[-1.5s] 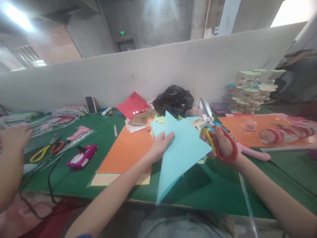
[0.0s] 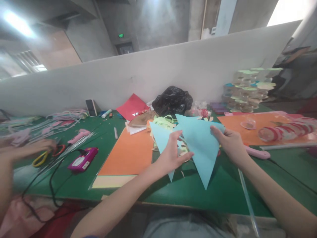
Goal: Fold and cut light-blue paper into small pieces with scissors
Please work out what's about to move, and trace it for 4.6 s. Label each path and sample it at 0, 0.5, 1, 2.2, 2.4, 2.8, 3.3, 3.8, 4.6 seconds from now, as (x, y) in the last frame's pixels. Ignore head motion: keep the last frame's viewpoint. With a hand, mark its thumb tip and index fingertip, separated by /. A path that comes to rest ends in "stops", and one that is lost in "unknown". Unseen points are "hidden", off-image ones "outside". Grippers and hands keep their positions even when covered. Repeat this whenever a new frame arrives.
light-blue paper sheet: (202, 142) (193, 150) (192, 148) (173, 126) (172, 126) (178, 136) (172, 130) (169, 130) (171, 124)
left hand: (192, 155)/(183, 132) (195, 151)/(184, 133) (190, 145)/(181, 132) (154, 126)/(152, 122) (155, 127)/(152, 122) (158, 128)/(157, 124) (157, 127)/(156, 124) (156, 126)/(154, 124) (161, 129)/(161, 124)
right hand: (209, 127)/(218, 141) (184, 129)/(198, 141) (188, 129)/(197, 144) (203, 121)/(199, 120) (199, 125)/(197, 114) (195, 132)/(188, 125) (197, 131)/(188, 130) (190, 136)/(184, 138) (191, 131)/(187, 131)

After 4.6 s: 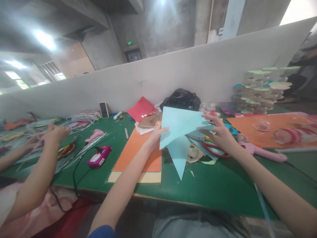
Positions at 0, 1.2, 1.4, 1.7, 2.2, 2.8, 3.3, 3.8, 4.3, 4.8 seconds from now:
light-blue paper sheet: (180, 124) (181, 124) (179, 130) (182, 121) (185, 126) (189, 126) (188, 128) stops
left hand: (171, 128)/(171, 124) (169, 128)/(169, 126) (170, 129)/(169, 126) (170, 132)/(171, 127) (173, 139)/(175, 135) (170, 124)/(171, 124) (173, 127)/(171, 129) (172, 126)/(171, 127) (171, 126)/(171, 129) (171, 127)/(169, 132)
right hand: (201, 130)/(196, 130) (202, 128)/(199, 130) (201, 131)/(197, 133) (204, 128)/(200, 130) (203, 126)/(201, 128) (205, 124)/(208, 119) (204, 125)/(203, 122) (206, 124)/(203, 125) stops

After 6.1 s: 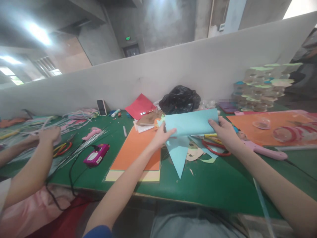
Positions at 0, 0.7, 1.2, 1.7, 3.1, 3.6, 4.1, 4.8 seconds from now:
light-blue paper sheet: (191, 123) (196, 120) (198, 119) (193, 105) (200, 112) (195, 116) (191, 121) (193, 127)
left hand: (177, 128)/(172, 123) (178, 134)/(175, 134) (179, 134)/(174, 135) (179, 128)/(176, 130) (184, 134)/(182, 135) (181, 134)/(178, 135) (180, 134)/(180, 133) (174, 124)/(172, 124)
right hand: (208, 120)/(209, 123) (213, 117)/(212, 118) (214, 116)/(215, 118) unknown

